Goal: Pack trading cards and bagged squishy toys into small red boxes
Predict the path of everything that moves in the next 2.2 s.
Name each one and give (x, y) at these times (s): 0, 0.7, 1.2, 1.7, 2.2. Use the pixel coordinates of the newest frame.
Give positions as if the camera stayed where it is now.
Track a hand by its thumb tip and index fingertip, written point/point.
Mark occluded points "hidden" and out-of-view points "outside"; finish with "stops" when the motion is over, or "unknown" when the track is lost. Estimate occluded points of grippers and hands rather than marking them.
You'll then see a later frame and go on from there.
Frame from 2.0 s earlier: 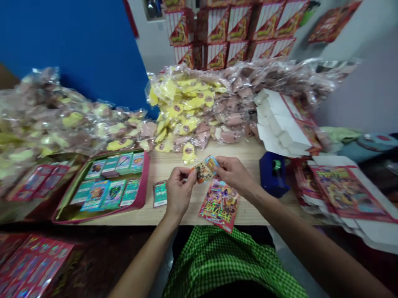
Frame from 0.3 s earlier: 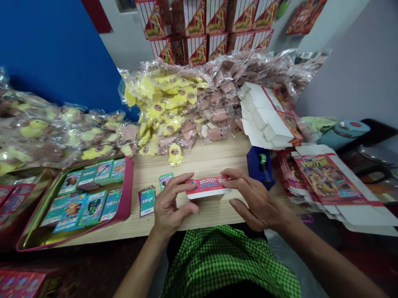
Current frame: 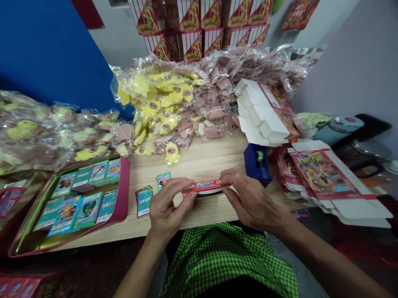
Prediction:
small red printed box: (205, 187) (215, 190) (222, 189) stops
left hand: (192, 193)/(193, 183) (203, 201)/(215, 193) (214, 203)/(224, 195) (217, 201)/(223, 198) (217, 201)/(226, 193)
right hand: (227, 189)/(219, 190) (277, 174)/(274, 172) (265, 180)/(269, 187) (245, 205)/(235, 182) (223, 197)/(219, 170)

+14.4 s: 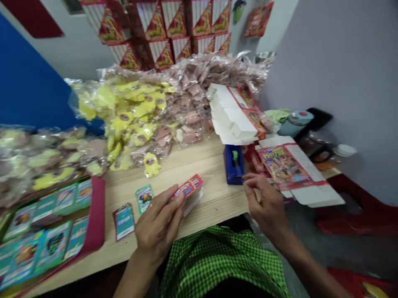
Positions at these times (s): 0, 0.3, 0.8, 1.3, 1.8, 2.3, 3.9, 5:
small red printed box: (188, 191) (185, 193) (185, 193) (187, 188) (188, 212) (194, 214) (196, 209) hidden
dark-edged teal trading card: (124, 222) (124, 222) (124, 222) (124, 222) (124, 222) (124, 222) (122, 214) hidden
left hand: (179, 204)/(184, 197) (176, 206)/(180, 200) (177, 204)/(182, 193) (181, 194)/(183, 191) (161, 205)/(162, 207) (195, 238)/(194, 197) (123, 228)/(133, 212) unknown
right hand: (241, 187)/(241, 192) (196, 205)/(184, 179) (184, 199)/(184, 170) (185, 198)/(193, 167) (204, 163)/(196, 159) (187, 144)/(192, 142) (152, 203)/(146, 202) unknown

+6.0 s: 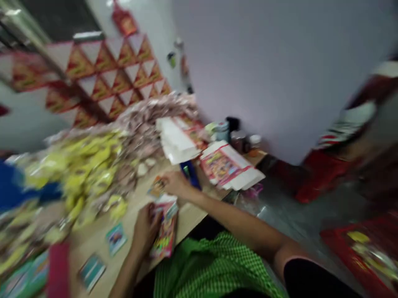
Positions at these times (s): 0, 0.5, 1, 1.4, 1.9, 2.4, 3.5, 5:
small red printed box: hidden (156, 230) (150, 227) (153, 231) (120, 234) (115, 242) (111, 245) (139, 213)
dark-edged teal trading card: hidden (173, 216) (150, 221) (155, 192) (80, 203) (111, 227) hidden hidden
right hand: (155, 188)/(159, 184) (174, 177)/(170, 179) (156, 220)/(154, 218) (166, 188)/(159, 187) (126, 192)/(105, 197) (142, 220)/(124, 217) (136, 230)/(131, 238) (188, 200)/(190, 203)

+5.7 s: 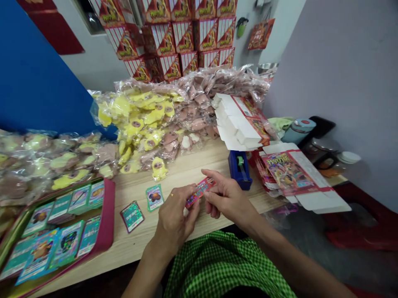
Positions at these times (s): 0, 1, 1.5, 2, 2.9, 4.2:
small red printed box: (200, 191) outside hidden hidden hidden hidden
small red printed box: (291, 173) hidden hidden (182, 206) (203, 219) (208, 255)

